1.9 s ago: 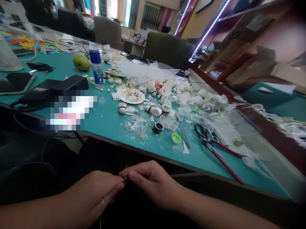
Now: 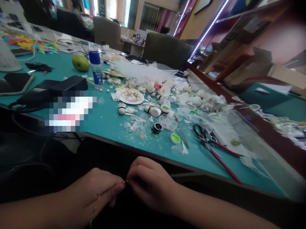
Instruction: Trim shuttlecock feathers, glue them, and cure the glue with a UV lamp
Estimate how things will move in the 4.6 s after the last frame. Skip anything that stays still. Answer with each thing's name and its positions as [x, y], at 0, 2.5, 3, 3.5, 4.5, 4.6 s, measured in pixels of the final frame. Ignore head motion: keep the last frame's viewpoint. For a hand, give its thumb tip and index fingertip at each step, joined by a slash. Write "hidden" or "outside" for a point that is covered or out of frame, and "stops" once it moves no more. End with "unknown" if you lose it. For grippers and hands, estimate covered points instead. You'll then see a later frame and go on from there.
thin gold wire: [106, 192] hidden hidden hidden hidden [131, 141]
right hand: [131, 181]/[129, 181] [164, 113]/[164, 125] [128, 99]/[127, 95] [109, 165]/[115, 163] [133, 129]/[135, 139] [134, 129]/[135, 140]

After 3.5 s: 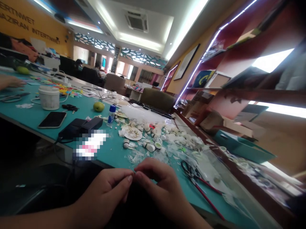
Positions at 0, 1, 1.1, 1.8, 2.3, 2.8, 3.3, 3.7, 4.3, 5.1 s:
thin gold wire: hidden hidden [139, 166] [139, 165] [139, 166] [140, 165] [138, 159] [141, 164] [141, 178] [147, 179]
left hand: [136, 174]/[128, 194] [142, 163]/[134, 181] [141, 163]/[134, 180] [139, 165]/[137, 179] [140, 167]/[135, 184] [138, 166]/[138, 174] [135, 159]/[136, 165] [136, 158]/[140, 161] [143, 166]/[141, 165] [145, 178]/[140, 183]
right hand: [136, 171]/[136, 173] [141, 158]/[140, 165] [141, 158]/[140, 166] [140, 158]/[140, 166] [141, 157]/[141, 168] [141, 154]/[142, 163] [150, 147]/[147, 151] [187, 157]/[185, 154] [194, 176]/[194, 172] [186, 165]/[188, 163]

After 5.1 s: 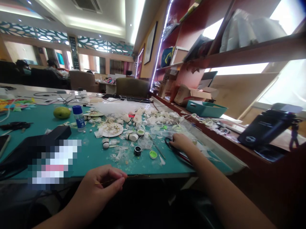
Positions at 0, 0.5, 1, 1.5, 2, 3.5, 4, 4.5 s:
black scissors: [171, 142] [177, 137] [178, 126] [199, 119] [150, 140] [135, 164] [133, 167] [113, 196]
thin gold wire: [128, 176] [123, 172] [124, 173] [127, 173] [113, 163] [111, 183] [95, 168] [102, 176]
left hand: [125, 176]/[122, 184] [125, 169]/[122, 172] [125, 168]/[123, 171] [124, 170]/[125, 173] [118, 161]/[119, 162] [105, 181]/[108, 183] [84, 167]/[89, 163] [93, 179]/[98, 174]
right hand: [169, 141]/[170, 139] [173, 132]/[175, 130] [176, 120]/[174, 121] [188, 117]/[199, 113] [143, 149]/[142, 136] [125, 184]/[126, 163] [130, 175]/[130, 158] [116, 228]/[113, 200]

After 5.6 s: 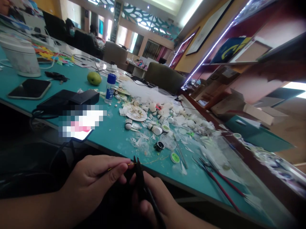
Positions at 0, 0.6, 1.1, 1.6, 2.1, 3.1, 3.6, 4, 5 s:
black scissors: [143, 186] [143, 184] [143, 181] [143, 180] [143, 180] [145, 179] [143, 171] [148, 172] [156, 174]
thin gold wire: [130, 164] [123, 169] [124, 167] [124, 167] [124, 166] [126, 164] [125, 156] [123, 157] [134, 170]
left hand: [125, 164]/[134, 166] [128, 168]/[137, 172] [128, 167]/[136, 170] [126, 168]/[136, 165] [125, 168]/[135, 163] [122, 166]/[133, 159] [126, 153]/[131, 152] [128, 153]/[127, 161] [127, 168]/[131, 167]
right hand: [141, 210]/[130, 188] [134, 198]/[128, 182] [136, 188]/[132, 183] [137, 188]/[132, 183] [136, 185]/[134, 184] [135, 182]/[136, 186] [128, 173]/[137, 181] [134, 170]/[134, 170] [140, 171]/[141, 181]

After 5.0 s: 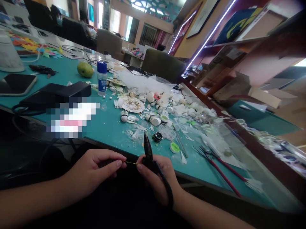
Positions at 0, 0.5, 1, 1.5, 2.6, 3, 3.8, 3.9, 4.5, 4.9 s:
black scissors: [153, 165] [152, 164] [153, 164] [153, 164] [144, 175] [143, 175] [147, 171] [150, 169] [144, 171] [143, 172]
thin gold wire: [130, 163] [130, 165] [130, 167] [127, 169] [128, 175] [129, 178] [129, 173] [130, 171] [129, 172] [129, 174]
left hand: [122, 162]/[127, 160] [121, 169]/[126, 170] [126, 169]/[127, 171] [126, 176]/[131, 168] [126, 180]/[126, 192] [125, 181]/[125, 195] [124, 176]/[128, 182] [122, 175]/[127, 179] [123, 176]/[125, 179] [124, 179]/[122, 188]
right hand: [136, 164]/[137, 173] [136, 162]/[138, 171] [137, 162]/[139, 172] [136, 164]/[138, 172] [134, 177]/[135, 184] [136, 181]/[139, 187] [139, 175]/[143, 182] [141, 171]/[142, 177] [139, 175]/[143, 180] [139, 178]/[143, 183]

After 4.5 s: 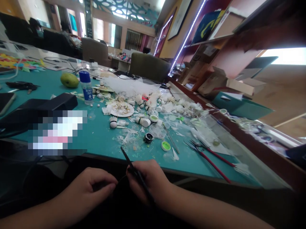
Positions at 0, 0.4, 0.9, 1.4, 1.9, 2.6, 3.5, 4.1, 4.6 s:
black scissors: [136, 175] [135, 176] [135, 177] [135, 176] [136, 176] [140, 168] [138, 171] stops
thin gold wire: [121, 179] [122, 181] [122, 184] [121, 184] [120, 186] [119, 176] [120, 182] [120, 187] [119, 187]
left hand: [115, 184]/[119, 187] [117, 187]/[116, 197] [114, 191]/[123, 193] [109, 193]/[119, 187] [108, 193]/[117, 188] [107, 178]/[118, 175] [110, 187]/[119, 186] [111, 191]/[120, 193] [109, 191]/[117, 194]
right hand: [132, 180]/[136, 185] [131, 184]/[135, 188] [130, 185]/[133, 189] [128, 184]/[133, 188] [127, 186]/[133, 191] [129, 174]/[133, 183] [126, 178]/[132, 186] [129, 181]/[133, 190] [126, 179]/[131, 188]

